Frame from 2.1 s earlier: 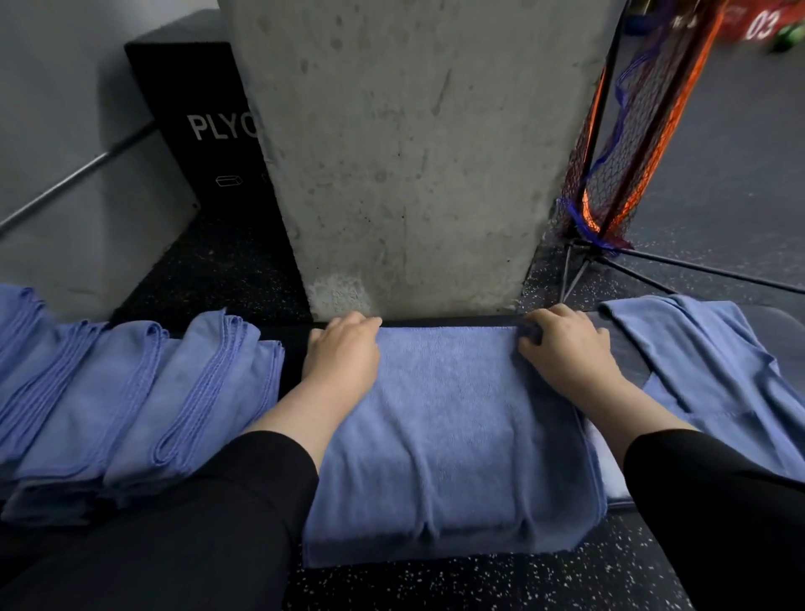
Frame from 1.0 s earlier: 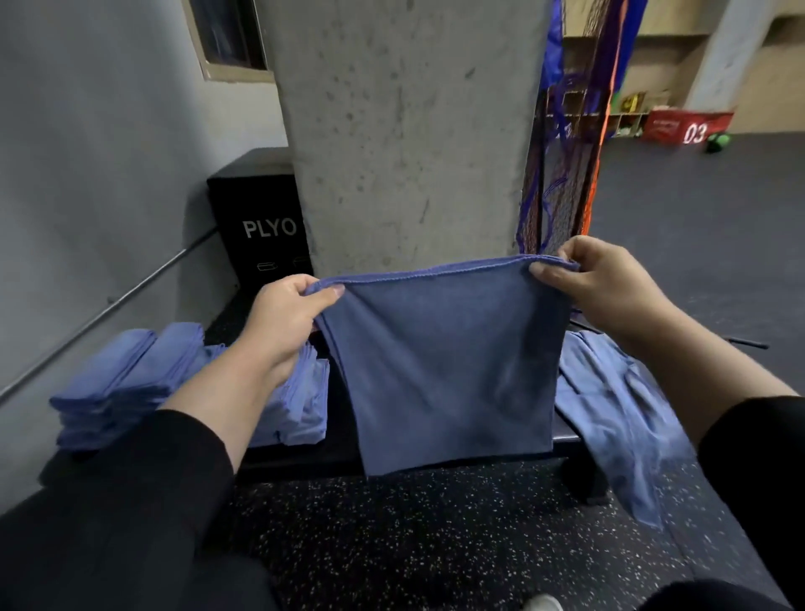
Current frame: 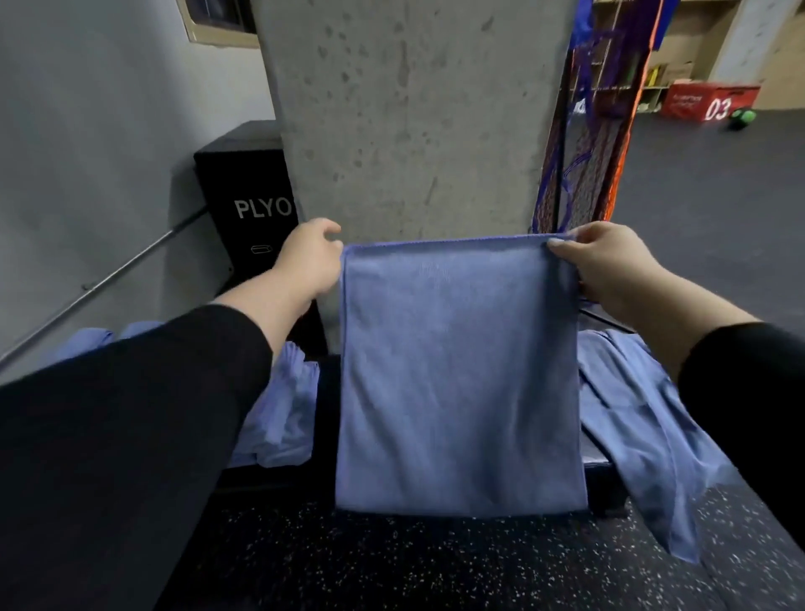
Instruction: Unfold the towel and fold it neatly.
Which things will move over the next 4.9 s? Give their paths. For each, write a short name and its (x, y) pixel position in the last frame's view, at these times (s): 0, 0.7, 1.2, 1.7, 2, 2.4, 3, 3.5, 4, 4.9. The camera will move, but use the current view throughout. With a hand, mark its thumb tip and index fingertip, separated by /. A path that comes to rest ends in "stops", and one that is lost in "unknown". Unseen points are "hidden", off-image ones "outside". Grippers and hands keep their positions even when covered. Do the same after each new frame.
blue microfiber towel: (460, 378) (452, 413) (448, 402) (446, 400) (446, 388) (447, 391) (458, 436) (464, 427) (460, 424) (437, 410)
left hand: (337, 241)/(341, 236) (428, 432)/(424, 397) (432, 416)/(425, 383) (451, 458)/(434, 447) (435, 428)/(426, 434) (410, 433)/(402, 435) (381, 460)/(359, 457) (381, 387)/(374, 401) (385, 380)/(381, 357) (386, 405)/(388, 413)
right hand: (543, 241)/(556, 246) (471, 419)/(480, 386) (471, 400)/(467, 390) (486, 459)/(485, 452) (487, 422)/(493, 425) (518, 431)/(514, 428) (532, 429)/(545, 443) (527, 382)/(524, 385) (516, 376)/(528, 366) (451, 381)/(453, 373)

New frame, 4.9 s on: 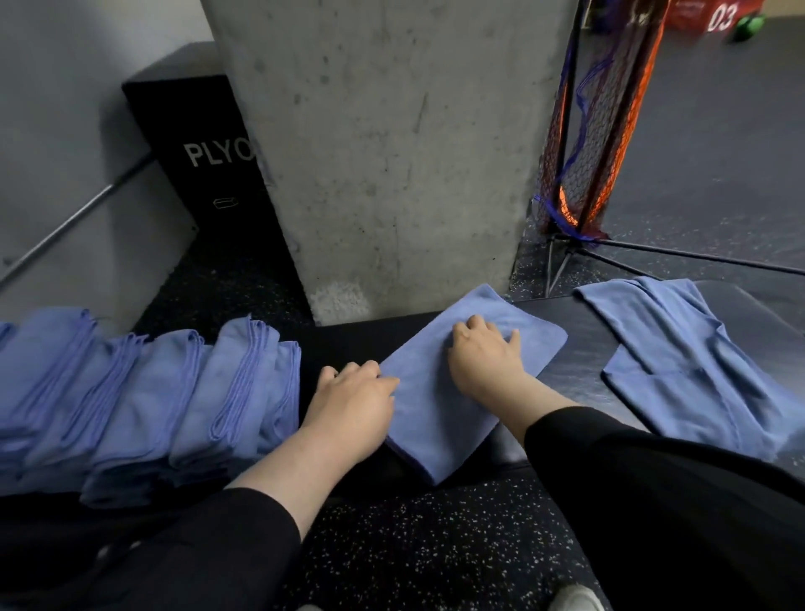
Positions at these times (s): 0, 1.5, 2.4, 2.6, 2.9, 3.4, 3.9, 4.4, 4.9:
blue microfiber towel: (447, 388) (468, 415) (465, 406) (466, 411) (467, 408) (466, 394) (472, 409) (478, 405) (455, 401)
left hand: (384, 389)/(388, 398) (414, 428)/(391, 440) (413, 354)/(402, 338) (446, 381)/(441, 366) (442, 424)/(444, 376) (441, 436)/(435, 415) (434, 401)/(419, 392) (458, 436)/(445, 372) (432, 439)/(418, 404)
right hand: (461, 351)/(461, 341) (519, 410)/(533, 429) (507, 362)/(529, 357) (488, 379)/(485, 367) (505, 437)/(484, 387) (510, 420)/(521, 423) (513, 401)/(517, 387) (511, 447)/(500, 382) (486, 357)/(492, 368)

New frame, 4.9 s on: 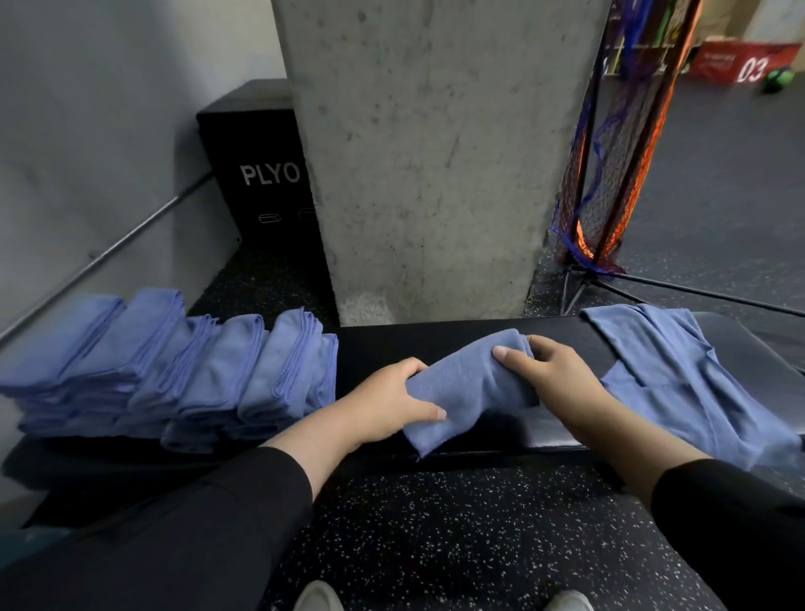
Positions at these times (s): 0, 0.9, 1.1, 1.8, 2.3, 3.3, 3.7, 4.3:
blue microfiber towel: (468, 388) (377, 364) (353, 357) (359, 363) stops
blue towel with Yoga Fitness print: (635, 397) (635, 397) (635, 397) (635, 397) (641, 406) (640, 456) (600, 435) (637, 453)
crumpled blue towel: (692, 378) (692, 378) (692, 378) (692, 378) (692, 378) (692, 378) (692, 378) (665, 372)
left hand: (448, 413)/(438, 386) (351, 387)/(356, 386) (354, 404)/(359, 404) (446, 365)/(446, 359) (559, 388)/(550, 384) (554, 358)/(559, 327) (553, 399)/(553, 393) (606, 459)/(596, 423)
right hand: (496, 349)/(500, 360) (378, 332)/(384, 353) (369, 358)/(383, 373) (506, 348)/(507, 351) (667, 407)/(679, 388) (562, 354)/(556, 357) (610, 368)/(622, 362) (655, 395)/(670, 406)

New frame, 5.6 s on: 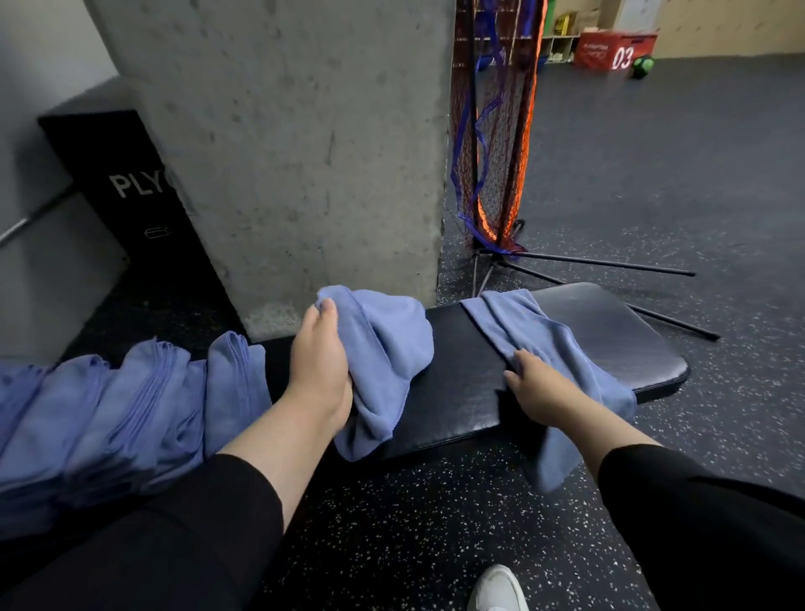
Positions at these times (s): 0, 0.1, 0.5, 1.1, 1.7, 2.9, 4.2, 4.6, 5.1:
blue towel with Yoga Fitness print: (377, 363) (370, 363) (360, 373) (367, 386) (364, 377) (349, 275) (398, 409) (386, 396) (384, 392)
crumpled blue towel: (560, 359) (557, 357) (539, 350) stops
left hand: (331, 300)/(356, 304) (327, 307)/(355, 311) (322, 312)/(353, 316) (383, 356)/(390, 322) (368, 326)/(367, 329) (256, 263)/(277, 265) (335, 436)/(321, 453) (282, 354)/(278, 371) (321, 369)/(326, 374)
right hand: (507, 372)/(514, 374) (502, 372)/(512, 373) (370, 393)/(378, 370) (368, 329)/(374, 328) (372, 339)/(376, 345) (461, 272)/(439, 243) (477, 393)/(504, 412) (476, 310)/(469, 331) (430, 335)/(438, 354)

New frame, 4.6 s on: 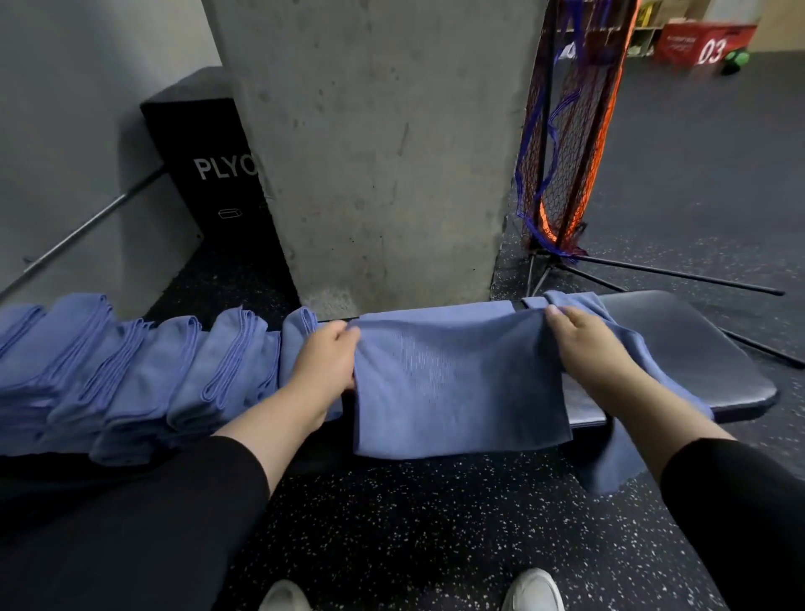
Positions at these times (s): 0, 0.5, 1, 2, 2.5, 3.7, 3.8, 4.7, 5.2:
blue towel with Yoga Fitness print: (455, 382) (448, 382) (448, 398) (453, 413) (452, 406) (457, 409) (455, 405) (498, 352) (467, 329)
left hand: (355, 332)/(352, 348) (384, 352)/(388, 357) (367, 365)/(361, 380) (384, 362)/(380, 378) (372, 335)/(375, 351) (389, 349)/(388, 347) (383, 345)/(382, 343) (295, 251)/(311, 256) (336, 221)/(349, 207)
right hand: (549, 307)/(539, 328) (493, 329)/(500, 348) (524, 348)/(538, 378) (526, 346)/(534, 371) (515, 324)/(520, 346) (510, 346)/(517, 336) (521, 338)/(526, 330) (673, 211)/(702, 206) (551, 209)/(560, 201)

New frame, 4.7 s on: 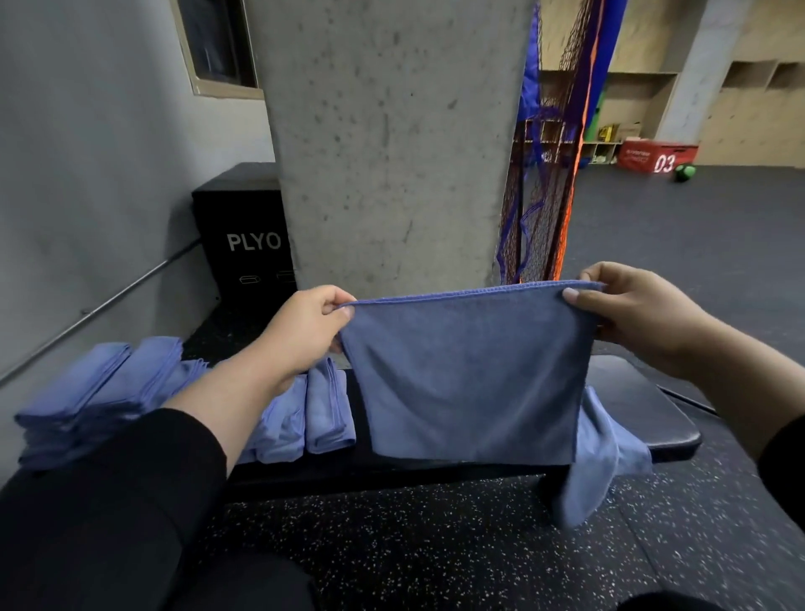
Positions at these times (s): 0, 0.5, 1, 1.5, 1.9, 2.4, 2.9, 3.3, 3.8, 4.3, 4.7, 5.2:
blue towel with Yoga Fitness print: (472, 375) (455, 375) (443, 406) (448, 402) (450, 403) (442, 407) (444, 402) (453, 439) (452, 436) (452, 440) (440, 428) (436, 413)
left hand: (347, 310)/(358, 313) (362, 292)/(370, 282) (417, 414)/(417, 402) (391, 416)/(384, 407) (394, 421)/(393, 411) (408, 463)/(396, 450) (390, 449)/(383, 455) (384, 431)/(370, 442) (377, 392)/(376, 403) (419, 418)/(424, 417) (400, 409)/(406, 414) (404, 426)/(403, 417)
right hand: (564, 296)/(577, 294) (514, 290)/(521, 284) (454, 415)/(460, 392) (429, 453)/(426, 425) (434, 455)/(428, 424) (486, 465)/(486, 452) (514, 445)/(509, 440) (514, 428)/(511, 427) (514, 395)/(505, 394) (482, 409)/(488, 413) (451, 400)/(461, 400) (423, 383)/(411, 375)

